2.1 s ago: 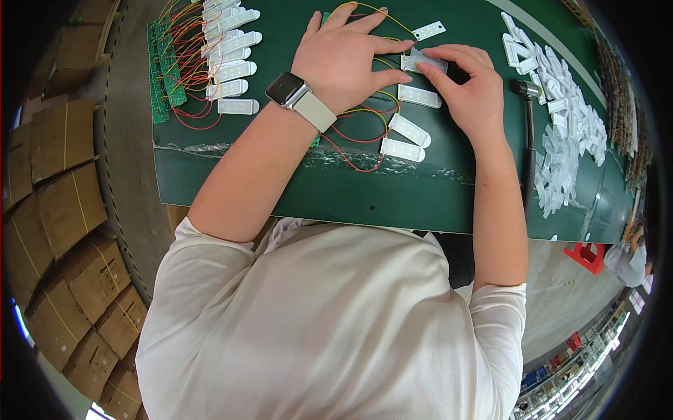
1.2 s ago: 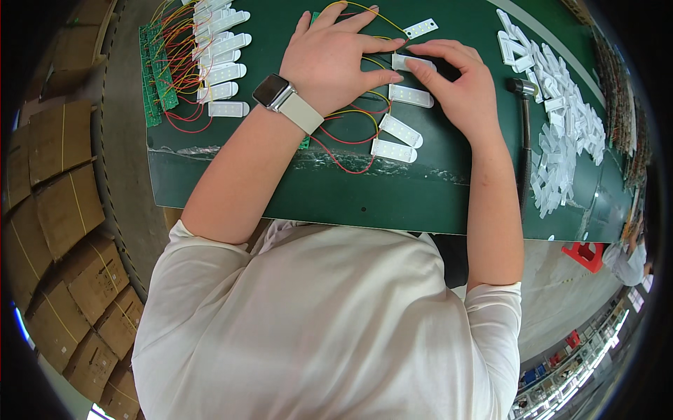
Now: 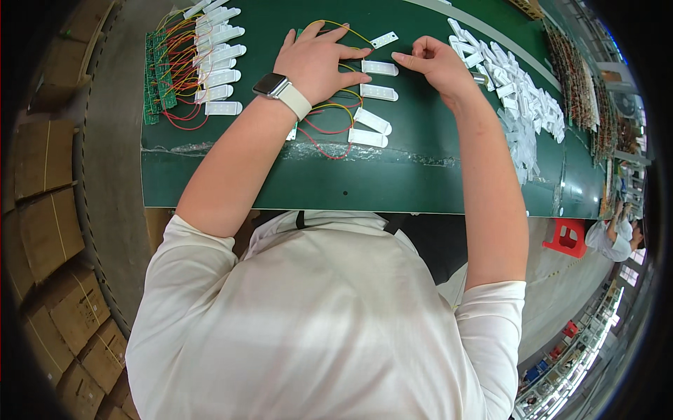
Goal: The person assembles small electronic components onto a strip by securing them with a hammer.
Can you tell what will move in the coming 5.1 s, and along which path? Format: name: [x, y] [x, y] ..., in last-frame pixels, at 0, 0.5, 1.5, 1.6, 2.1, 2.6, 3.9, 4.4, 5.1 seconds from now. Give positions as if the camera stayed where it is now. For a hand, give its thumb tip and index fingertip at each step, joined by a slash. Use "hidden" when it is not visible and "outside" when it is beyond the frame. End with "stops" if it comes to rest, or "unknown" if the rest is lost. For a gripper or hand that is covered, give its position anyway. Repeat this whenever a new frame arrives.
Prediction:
small white LED board: [384, 40] [384, 40] [384, 40] [384, 40] [384, 40] [364, 40] outside outside [328, 4]
white plastic housing: hidden hidden hidden hidden hidden hidden [452, 49] [469, 43] [392, 38]
left hand: [363, 80]/[363, 53] [368, 77]/[369, 49] [311, 36]/[314, 28] [313, 38]/[318, 29] [366, 35]/[377, 7] [345, 48]/[349, 30] [320, 4]/outside [312, 6]/[315, 5] [322, 17]/[325, 17]
right hand: [387, 56]/[413, 59] [388, 66]/[414, 61] [500, 156]/[505, 150] [513, 175]/[519, 169] [515, 216]/[521, 211] [526, 215]/[532, 208] [447, 54]/[463, 55] [464, 47]/[475, 46] [398, 53]/[404, 43]

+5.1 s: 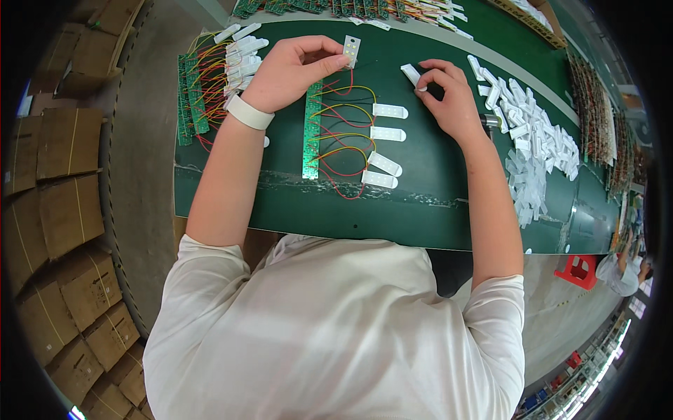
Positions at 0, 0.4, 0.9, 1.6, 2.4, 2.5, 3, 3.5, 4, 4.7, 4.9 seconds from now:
small white LED board: [350, 50] [393, 61] [398, 83] [398, 83] [401, 85] [398, 85] [398, 84] [395, 83] [393, 81] stops
white plastic housing: [413, 77] [413, 77] [404, 83] [401, 83] [403, 85] [400, 85] [400, 85] [398, 84] [396, 82] stops
left hand: [345, 61]/[348, 58] [377, 65]/[374, 62] [387, 82]/[385, 68] [388, 83]/[380, 69] [376, 72]/[370, 58] [368, 61]/[364, 47] [376, 87]/[362, 81] [377, 81]/[382, 71] [374, 83]/[382, 66] [378, 87]/[382, 64] [379, 82]/[386, 61]
right hand: [419, 92]/[425, 82] [413, 83]/[418, 71] [408, 90]/[412, 57] [406, 91]/[408, 67] [405, 90]/[405, 82] [405, 90]/[405, 82] [405, 93]/[401, 84] [402, 90]/[400, 82] [400, 91]/[395, 81] stops

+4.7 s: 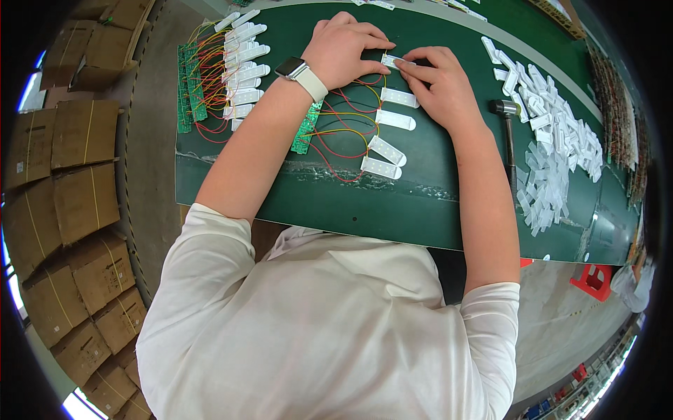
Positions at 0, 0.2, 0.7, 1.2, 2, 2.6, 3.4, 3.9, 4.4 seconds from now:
right hand: [405, 73]/[397, 63] [406, 73]/[398, 63] [406, 72]/[399, 64] [406, 73]/[398, 64] [412, 71]/[407, 61] [518, 77]/[527, 79] [550, 113]/[557, 104] [552, 166]/[561, 157] [536, 161]/[546, 152]

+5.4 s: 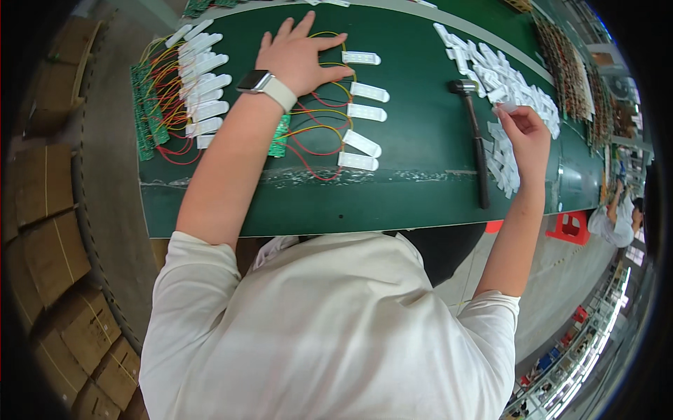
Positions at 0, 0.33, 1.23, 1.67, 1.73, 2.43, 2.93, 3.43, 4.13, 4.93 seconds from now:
translucent plastic cover: [506, 107] [489, 100] [427, 98] [433, 103] [432, 101] [373, 50] [355, 54] stops
right hand: [499, 113]/[502, 109] [477, 106]/[490, 102] [429, 100]/[428, 92] [437, 110]/[438, 97] [436, 107]/[438, 94] [378, 57]/[379, 46] [359, 60]/[358, 48] [358, 61]/[357, 48] [471, 141]/[489, 138] [468, 164]/[460, 153]

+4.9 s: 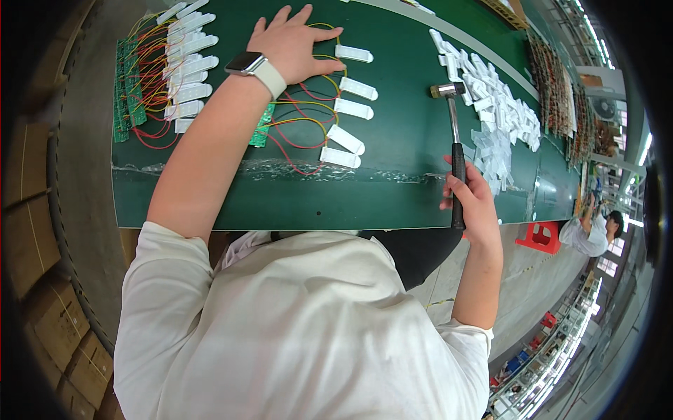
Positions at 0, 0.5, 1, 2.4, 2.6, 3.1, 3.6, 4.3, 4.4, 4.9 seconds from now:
hammer with black grip: [457, 147] [417, 105] [395, 95] [448, 85] [437, 84] [431, 84] stops
right hand: [450, 170]/[442, 159] [431, 136]/[427, 130] [407, 120]/[411, 113] [443, 107]/[429, 93] [436, 103]/[422, 90] [425, 99]/[411, 89] stops

